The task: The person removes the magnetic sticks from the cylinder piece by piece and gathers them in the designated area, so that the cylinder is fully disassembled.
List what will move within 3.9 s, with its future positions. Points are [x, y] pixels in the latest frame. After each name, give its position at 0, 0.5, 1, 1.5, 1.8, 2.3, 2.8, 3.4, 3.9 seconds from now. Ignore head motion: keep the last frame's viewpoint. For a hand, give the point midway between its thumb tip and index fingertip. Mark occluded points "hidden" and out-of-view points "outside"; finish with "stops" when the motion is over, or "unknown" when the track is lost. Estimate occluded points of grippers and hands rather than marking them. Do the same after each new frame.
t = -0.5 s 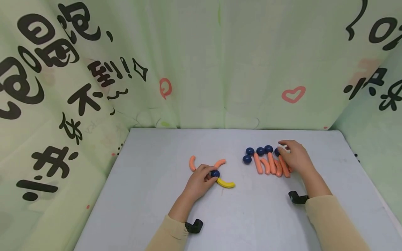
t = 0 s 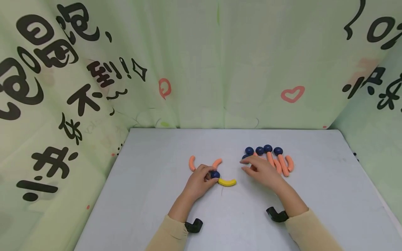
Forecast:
yellow curved magnetic stick: [227, 183] [229, 182] [229, 182] [229, 182] [231, 182] [243, 177] [276, 168] [300, 165] [301, 166]
right hand: [245, 165] [230, 179] [230, 181] [230, 181] [232, 181] [243, 177] [274, 170] [296, 165] [295, 161]

